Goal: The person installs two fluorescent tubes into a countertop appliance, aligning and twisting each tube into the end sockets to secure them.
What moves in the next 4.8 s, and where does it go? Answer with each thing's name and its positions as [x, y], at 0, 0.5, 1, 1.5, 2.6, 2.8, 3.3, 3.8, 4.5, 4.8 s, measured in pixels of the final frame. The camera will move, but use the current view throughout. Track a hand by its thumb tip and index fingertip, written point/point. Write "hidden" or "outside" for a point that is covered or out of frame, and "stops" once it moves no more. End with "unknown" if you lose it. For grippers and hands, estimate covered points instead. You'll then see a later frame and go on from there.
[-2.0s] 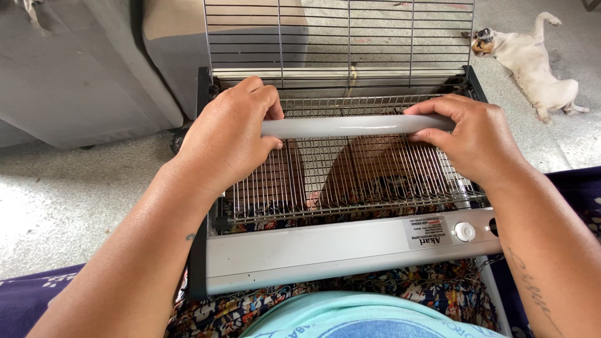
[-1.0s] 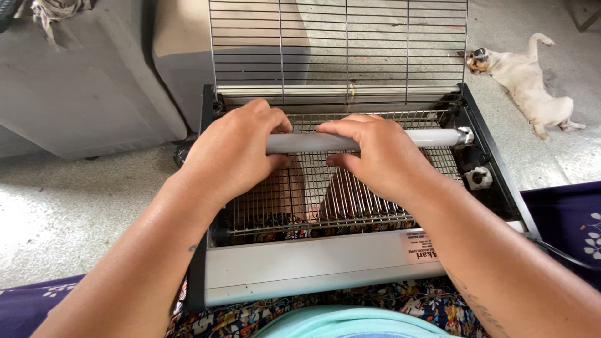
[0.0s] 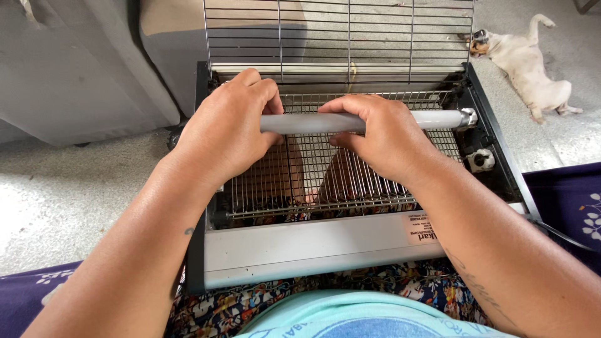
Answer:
white fluorescent tube: hidden hidden hidden hidden outside [507, 79] [465, 108] [358, 147] [347, 147] [344, 148]
left hand: [274, 135]/[270, 121] [277, 139]/[275, 119] [278, 136]/[274, 121] [282, 136]/[274, 116] [295, 126]/[280, 108] [306, 82]/[294, 84] [392, 142]/[407, 112] [370, 164]/[359, 152] [355, 166]/[353, 145] [352, 167]/[352, 146]
right hand: [329, 143]/[322, 117] [338, 135]/[333, 118] [331, 137]/[324, 117] [564, 220]/[570, 205] [535, 193]/[538, 187] [592, 73]/[580, 67] [458, 95]/[446, 106] [518, 136]/[514, 128] [488, 169]/[508, 130] [480, 168]/[508, 129]

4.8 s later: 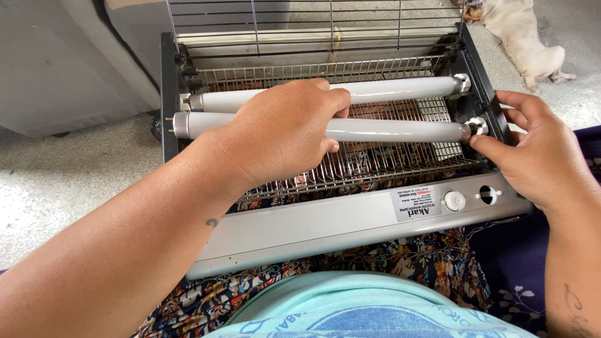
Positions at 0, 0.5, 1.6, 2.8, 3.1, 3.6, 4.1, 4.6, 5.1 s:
white fluorescent tube: [325, 129] [327, 129] [332, 130] [335, 136] [336, 135] [337, 138] [335, 141] [335, 139] [342, 139]
left hand: [334, 149]/[333, 126] [337, 149]/[339, 123] [347, 147]/[347, 117] [353, 151]/[342, 123] [353, 151]/[343, 123] [349, 155]/[351, 121] [356, 159]/[346, 127] [356, 155]/[352, 120] [359, 155]/[352, 123]
right hand: [472, 141]/[500, 98] [477, 143]/[504, 97] [479, 143]/[503, 97] [493, 138]/[488, 106] [474, 147]/[467, 119] [470, 146]/[466, 120] [469, 148]/[466, 123] [470, 147]/[467, 117] [483, 143]/[473, 110]

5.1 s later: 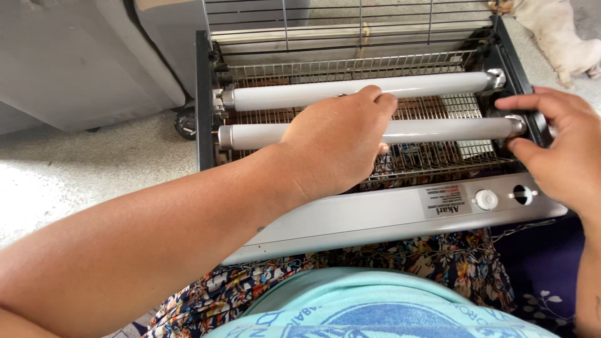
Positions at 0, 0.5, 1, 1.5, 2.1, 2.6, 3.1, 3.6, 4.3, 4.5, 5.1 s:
left hand: [385, 149]/[379, 116] [370, 146]/[380, 121] [365, 148]/[380, 122] [303, 127]/[287, 91] [264, 142]/[262, 115] [230, 155]/[198, 79] [231, 158]/[208, 93] [231, 156]/[234, 121] [235, 168]/[226, 132] [235, 163]/[227, 96] [232, 163]/[220, 103]
right hand: [514, 140]/[505, 105] [406, 150]/[407, 110] [407, 155]/[411, 120] [398, 147]/[386, 120] [322, 159]/[320, 114] [268, 146]/[248, 108] [271, 149]/[254, 113] [270, 155]/[253, 121] [274, 156]/[256, 123] [272, 144]/[257, 108] [269, 145]/[258, 108]

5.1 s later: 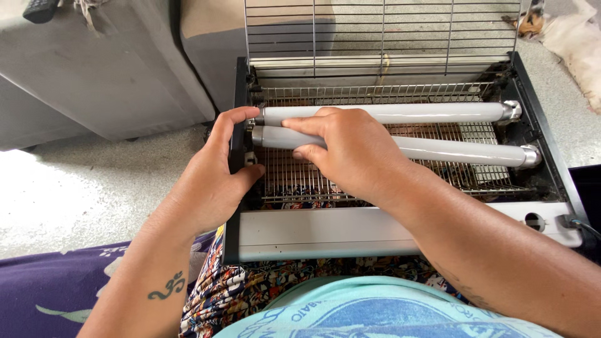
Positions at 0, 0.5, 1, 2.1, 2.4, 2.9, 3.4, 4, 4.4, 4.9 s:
white fluorescent tube: [394, 146] [395, 150] [396, 150] [384, 143] [383, 144] stops
left hand: [262, 171]/[254, 117] [261, 171]/[249, 120] [266, 168]/[262, 112] [315, 157]/[318, 133] stops
right hand: [296, 156]/[287, 123] [296, 162]/[295, 139] [301, 164]/[296, 135] [500, 166]/[507, 127] [483, 170]/[488, 133] [475, 168]/[474, 136] [472, 168]/[474, 138] [474, 168]/[472, 140] [475, 166]/[473, 142] [479, 165]/[475, 141]

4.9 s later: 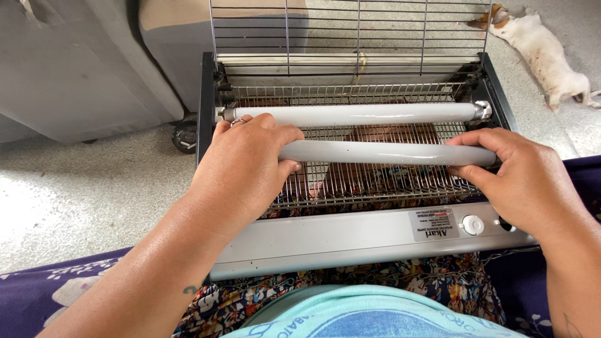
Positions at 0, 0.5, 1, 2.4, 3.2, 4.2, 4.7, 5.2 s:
white fluorescent tube: [362, 152] [363, 151] [365, 150] [370, 155] [377, 158] [375, 148] [376, 157] [378, 159]
left hand: [298, 165]/[302, 140] [296, 164]/[302, 139] [297, 163]/[303, 137] [258, 148]/[245, 110] [234, 180]/[229, 110] [241, 162]/[231, 98] [242, 163]/[230, 95] [246, 178]/[230, 93]
right hand: [459, 170]/[455, 146] [460, 170]/[457, 146] [463, 169]/[459, 146] [302, 170]/[297, 139] [274, 163]/[267, 142] [272, 147]/[270, 126] [267, 161]/[267, 138] [268, 170]/[269, 151]

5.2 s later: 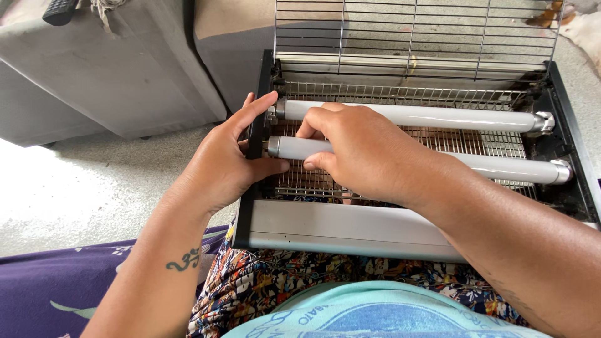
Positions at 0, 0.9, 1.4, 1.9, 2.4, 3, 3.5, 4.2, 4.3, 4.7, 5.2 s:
white fluorescent tube: [417, 160] [418, 163] [416, 162] [403, 158] [403, 156] [404, 146] [395, 148] [397, 146] [400, 147] [405, 151] [411, 153]
left hand: [286, 172]/[275, 93] [287, 172]/[277, 93] [288, 170]/[277, 94] [289, 168]/[292, 115] [287, 164]/[284, 144] [296, 166]/[284, 135] [283, 156]/[276, 132] [284, 150]/[279, 128] [283, 150]/[280, 129] [288, 156]/[283, 134] [296, 163]/[290, 138]
right hand: [308, 165]/[308, 148] [310, 167]/[310, 149] [308, 165]/[308, 146] [408, 178]/[400, 136] [442, 176]/[429, 144] [460, 175]/[449, 141] [451, 172]/[435, 140] [450, 168]/[432, 135] [450, 168]/[435, 137] [455, 171]/[441, 138] [461, 174]/[447, 141]

